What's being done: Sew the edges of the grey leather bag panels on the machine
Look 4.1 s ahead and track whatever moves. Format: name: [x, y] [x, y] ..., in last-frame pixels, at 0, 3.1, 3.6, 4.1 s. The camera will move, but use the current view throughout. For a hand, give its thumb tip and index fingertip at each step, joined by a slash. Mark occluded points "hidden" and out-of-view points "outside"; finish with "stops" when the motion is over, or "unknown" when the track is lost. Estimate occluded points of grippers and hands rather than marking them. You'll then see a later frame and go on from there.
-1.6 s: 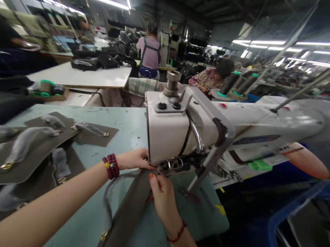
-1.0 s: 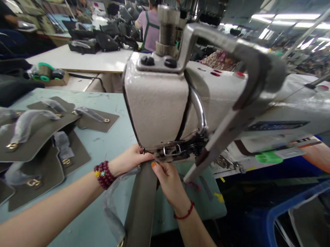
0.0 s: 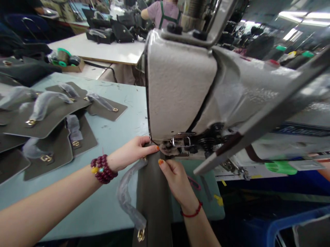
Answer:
grey leather panel with wrapped handle: [154, 201] [126, 137] stops
grey leather panel with wrapped handle: [47, 114] outside outside [133, 226]
left hand: [162, 148]/[162, 150] [38, 113]/[22, 102] [16, 134]/[0, 144] outside/[81, 218]
right hand: [160, 161]/[169, 174] [125, 159]/[134, 153] unknown

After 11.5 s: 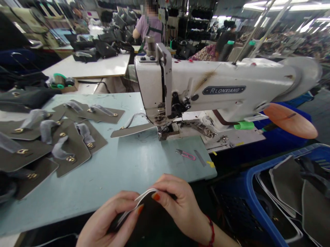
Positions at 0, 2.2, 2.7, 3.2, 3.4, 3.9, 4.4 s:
grey leather panel with wrapped handle: [147, 220] [139, 169] [139, 129] [149, 140] [149, 139] [147, 135] [146, 136]
left hand: [136, 208]/[138, 212] [134, 198]/[135, 186] [150, 137]/[149, 139] [155, 126]/[152, 124] [156, 127]/[155, 125] [156, 135]/[156, 136] [156, 134]/[155, 137]
right hand: [151, 195]/[144, 197] [147, 180]/[155, 192] [153, 144]/[154, 155] [157, 132]/[155, 145] [158, 133]/[155, 145] stops

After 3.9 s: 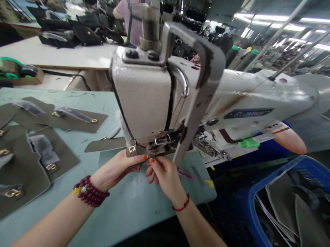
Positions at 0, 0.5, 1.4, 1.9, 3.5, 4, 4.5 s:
grey leather panel with wrapped handle: [106, 144] [106, 144] [106, 144] [106, 144] [106, 144] [103, 123] [98, 83]
grey leather panel with wrapped handle: [136, 151] [135, 152] [132, 152] [115, 137] [123, 171] stops
pink thread snips: [185, 174] [185, 174] [185, 174] [185, 174] [182, 172] [142, 159] [181, 176]
left hand: [147, 157]/[148, 157] [148, 156]/[147, 158] [147, 153]/[142, 157] [147, 152]/[145, 165] unknown
right hand: [151, 159]/[147, 168] [151, 158]/[148, 169] [147, 155]/[142, 166] [150, 155]/[148, 169] [185, 170]/[182, 173] [144, 164]/[145, 162] [179, 176]/[176, 180]

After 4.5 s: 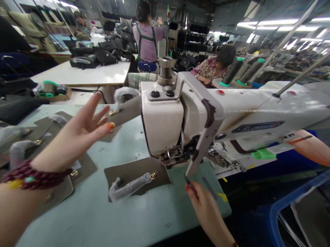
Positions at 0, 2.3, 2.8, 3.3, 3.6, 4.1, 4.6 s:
grey leather panel with wrapped handle: [137, 178] [117, 181] [125, 178] [131, 167] [132, 173] [127, 174] [128, 174]
pink thread snips: [191, 187] [201, 178] stops
left hand: [110, 126]/[100, 96] [155, 172]/[147, 172] unknown
right hand: [189, 187]/[186, 190] [162, 177]/[155, 184] [162, 170]/[155, 172] [160, 163]/[157, 180] [160, 164]/[158, 181] [168, 164]/[161, 177] [163, 165]/[160, 175]

